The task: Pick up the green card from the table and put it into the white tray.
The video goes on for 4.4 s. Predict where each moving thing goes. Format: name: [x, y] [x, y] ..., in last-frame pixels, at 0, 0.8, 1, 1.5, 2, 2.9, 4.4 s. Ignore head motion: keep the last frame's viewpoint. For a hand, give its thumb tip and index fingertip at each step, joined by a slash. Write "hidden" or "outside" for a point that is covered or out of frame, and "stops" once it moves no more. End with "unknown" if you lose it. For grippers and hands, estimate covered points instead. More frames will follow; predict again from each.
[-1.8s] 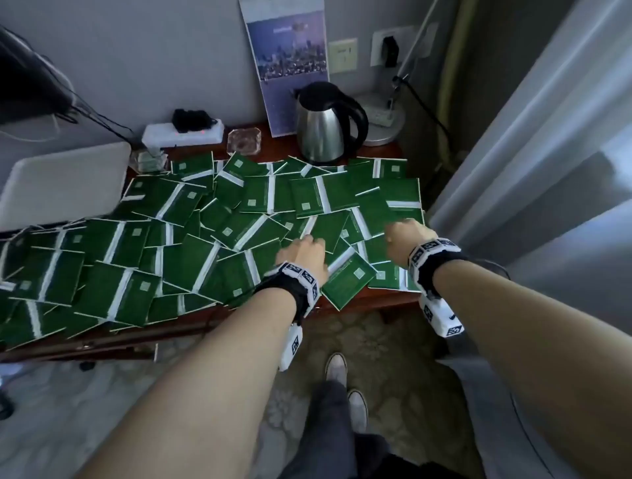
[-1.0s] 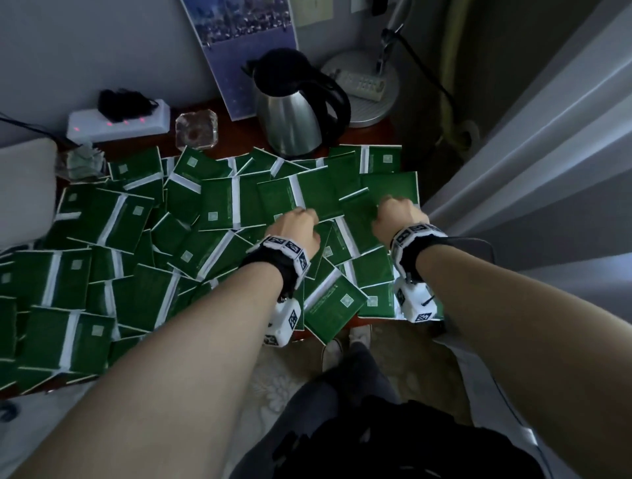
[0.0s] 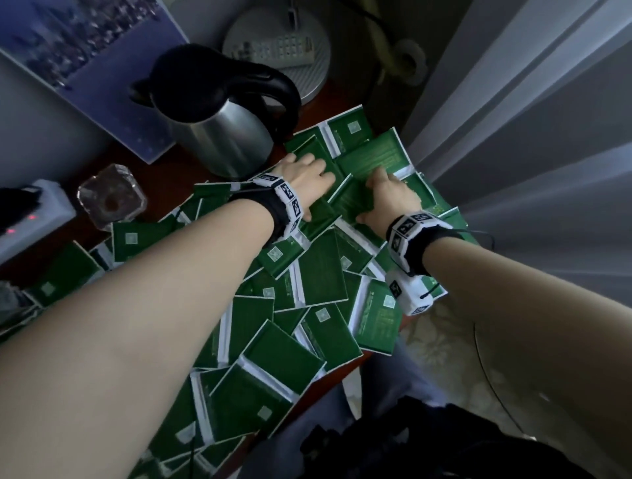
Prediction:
green card: [308, 198] [326, 201] [321, 204] [316, 204] [329, 186] [33, 328] outside
green card: [359, 207] [394, 203] [388, 209] [390, 215] [392, 200] [75, 314] outside
left hand: [304, 219]/[316, 185] [313, 188]/[329, 165] [308, 237]/[334, 177] [314, 222]/[334, 180] [308, 205]/[334, 171] outside/[4, 352] outside
right hand: [360, 219]/[373, 186] [419, 180]/[414, 165] [384, 233]/[384, 181] [376, 235]/[377, 190] [414, 223]/[390, 173] [121, 306]/[69, 284] outside

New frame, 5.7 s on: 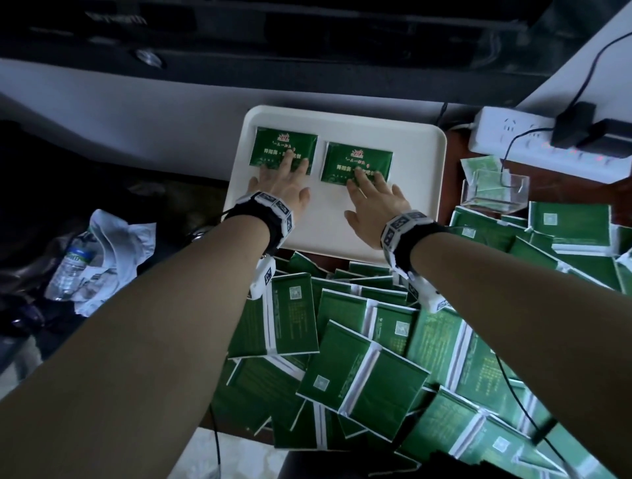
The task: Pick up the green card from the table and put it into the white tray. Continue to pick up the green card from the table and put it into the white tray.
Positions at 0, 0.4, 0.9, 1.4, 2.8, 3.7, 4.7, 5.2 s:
green card: [283, 150] [281, 141] [281, 137] [280, 134] hidden hidden hidden hidden
green card: [357, 165] [353, 155] [351, 145] stops
left hand: [307, 190]/[304, 160] [301, 179]/[302, 150] [300, 177]/[302, 146] [299, 176]/[301, 144] outside outside outside outside
right hand: [347, 210]/[351, 178] [342, 201]/[347, 168] [340, 192]/[345, 159] [339, 192]/[344, 157] outside outside outside outside

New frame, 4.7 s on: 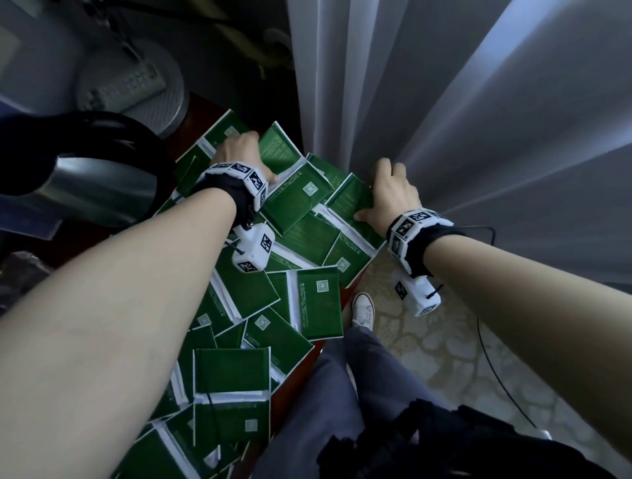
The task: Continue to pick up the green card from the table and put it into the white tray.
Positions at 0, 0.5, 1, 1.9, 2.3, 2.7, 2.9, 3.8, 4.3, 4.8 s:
green card: [286, 178] [297, 186] [298, 192] [267, 199] [92, 379] outside outside outside outside outside
green card: [351, 226] [366, 204] [363, 209] [326, 208] [146, 376] outside outside outside outside outside
left hand: [277, 180]/[251, 151] [274, 181]/[273, 154] [299, 221]/[293, 171] [237, 230]/[255, 198] [70, 462]/[80, 408] outside outside outside outside outside
right hand: [359, 218]/[380, 179] [384, 181]/[388, 174] [364, 251]/[358, 187] [368, 223]/[326, 189] [200, 378]/[138, 361] outside outside outside outside outside

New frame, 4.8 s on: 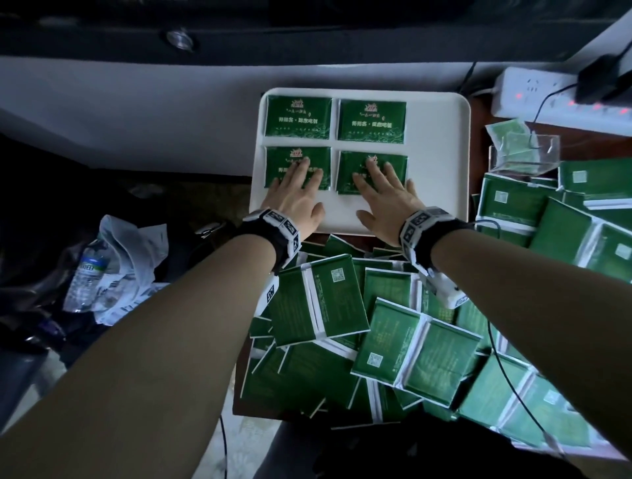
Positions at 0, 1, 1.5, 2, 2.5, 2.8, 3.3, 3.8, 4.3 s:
left hand: [316, 202]/[317, 166] [312, 201]/[313, 165] [313, 200]/[313, 164] [345, 198]/[350, 170] outside outside outside outside outside
right hand: [358, 211]/[356, 173] [358, 208]/[354, 164] [357, 210]/[353, 165] [392, 208]/[390, 180] outside outside outside outside outside

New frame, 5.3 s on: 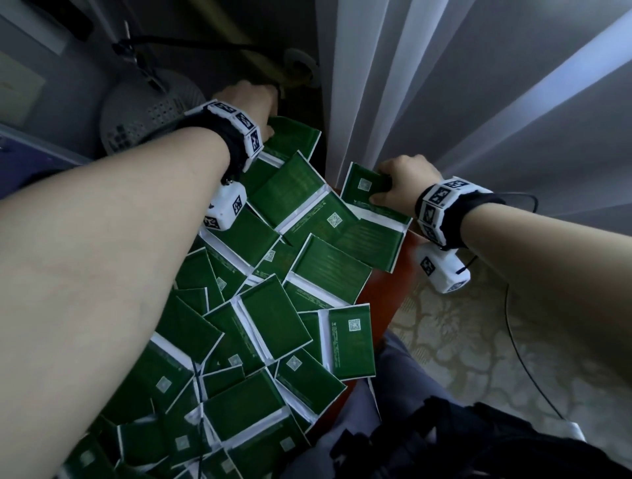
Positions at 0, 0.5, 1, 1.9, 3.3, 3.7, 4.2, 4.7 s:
green card: [275, 151] [267, 150] [285, 153] [269, 175] [275, 177] [273, 176] [274, 134] [202, 295]
green card: [376, 215] [375, 214] [385, 219] [367, 204] [335, 210] [332, 212] [329, 203] [265, 280]
left hand: [270, 131]/[262, 113] [238, 131]/[241, 137] [257, 154]/[273, 141] [244, 202]/[254, 153] [267, 205]/[270, 155] [259, 198]/[270, 152] [251, 155]/[269, 125] [168, 360]/[184, 310]
right hand: [372, 197]/[378, 186] [389, 191]/[382, 191] [407, 208]/[380, 191] [381, 217]/[370, 181] [339, 223]/[308, 189] [330, 223]/[307, 190] [351, 215]/[309, 176] [314, 301]/[252, 271]

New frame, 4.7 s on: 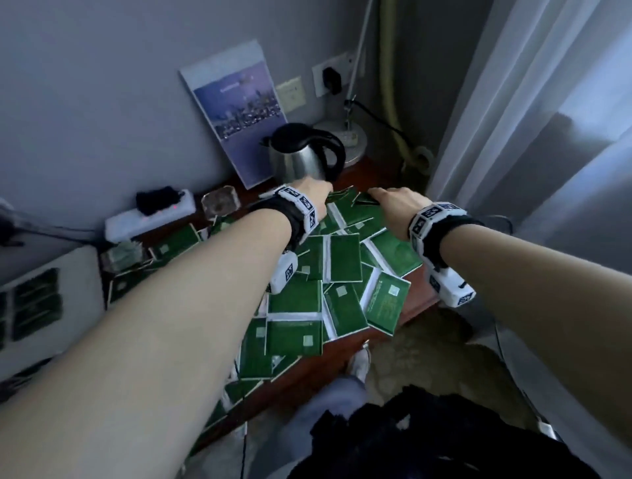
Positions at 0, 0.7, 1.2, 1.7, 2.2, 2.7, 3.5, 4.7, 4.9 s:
green card: [335, 195] [35, 364] outside outside outside outside outside outside outside
green card: [371, 200] [42, 347] outside [4, 350] [17, 352] [18, 351] [23, 349] [2, 354] hidden
left hand: [312, 202]/[326, 192] outside/[14, 370] outside outside outside outside outside outside [5, 351]/[28, 338]
right hand: [395, 211]/[370, 189] [89, 329]/[63, 324] [1, 385]/outside [39, 345]/[17, 335] [39, 361]/[28, 337] [47, 355]/[23, 348] [48, 354]/[26, 347] [18, 342]/[9, 324] [52, 337]/[56, 320]

